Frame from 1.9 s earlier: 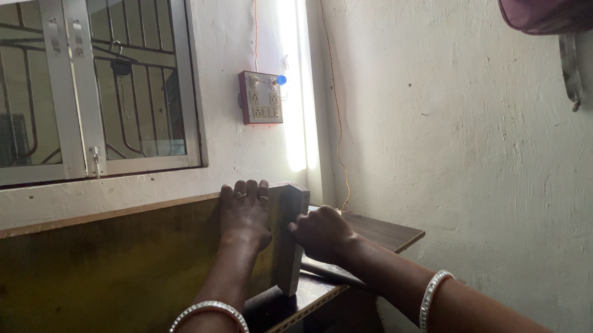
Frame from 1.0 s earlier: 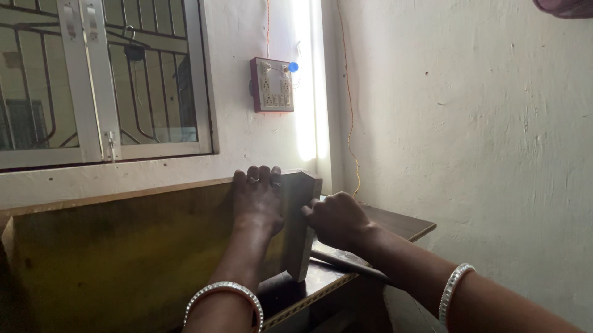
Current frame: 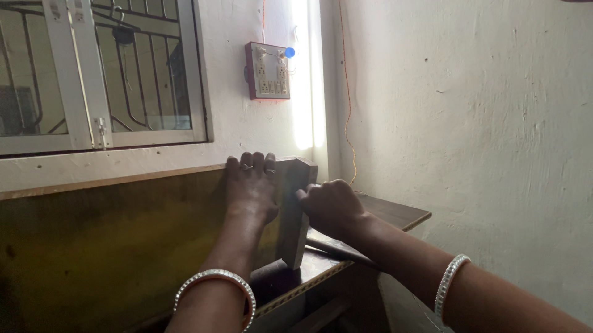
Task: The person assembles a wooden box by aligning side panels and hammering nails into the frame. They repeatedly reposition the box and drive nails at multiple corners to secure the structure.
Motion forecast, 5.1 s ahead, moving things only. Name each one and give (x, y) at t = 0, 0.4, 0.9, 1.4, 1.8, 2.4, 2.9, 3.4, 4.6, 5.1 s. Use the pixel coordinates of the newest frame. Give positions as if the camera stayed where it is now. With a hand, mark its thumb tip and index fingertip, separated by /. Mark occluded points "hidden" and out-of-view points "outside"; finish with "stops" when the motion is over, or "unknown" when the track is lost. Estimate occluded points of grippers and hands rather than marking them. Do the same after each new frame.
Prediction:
yellow-brown wooden box frame: (164, 239) (166, 238) (167, 236) (161, 240) (165, 237) (165, 237) (165, 239) (169, 252) (188, 238) (207, 232)
thin metal hand tool: hidden hidden hidden hidden hidden hidden hidden (203, 159) (190, 148) (156, 150)
left hand: (262, 199)/(268, 156) (264, 198)/(268, 154) (263, 201)/(269, 154) (266, 198)/(268, 155) (266, 198)/(270, 152) (263, 200)/(268, 152) (263, 202)/(265, 159) (270, 172)/(247, 170) (143, 205)/(122, 160) (130, 208)/(126, 169)
right hand: (306, 201)/(313, 205) (311, 200)/(317, 206) (308, 201)/(314, 202) (310, 200)/(313, 200) (307, 204)/(310, 202) (307, 192)/(306, 188) (270, 149)/(265, 136) (215, 174)/(204, 167) (212, 169)/(210, 173) (180, 170)/(169, 171)

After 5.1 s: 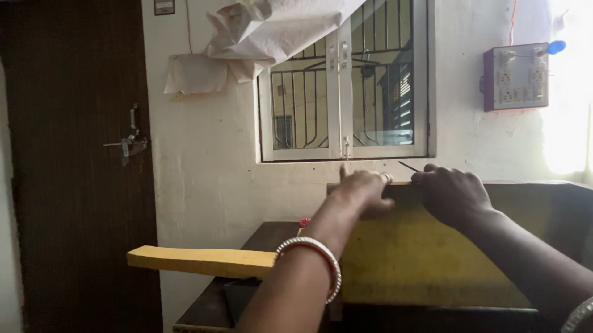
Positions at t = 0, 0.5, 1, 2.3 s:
thin metal hand tool: (410, 166) (416, 171) (386, 185) hidden
left hand: (390, 209)/(387, 180) (374, 186)/(369, 190) (368, 188)/(373, 183) (364, 183)/(379, 178)
right hand: (428, 185)/(418, 185) (440, 192)/(429, 188) (404, 200)/(396, 174) (374, 214)/(380, 215)

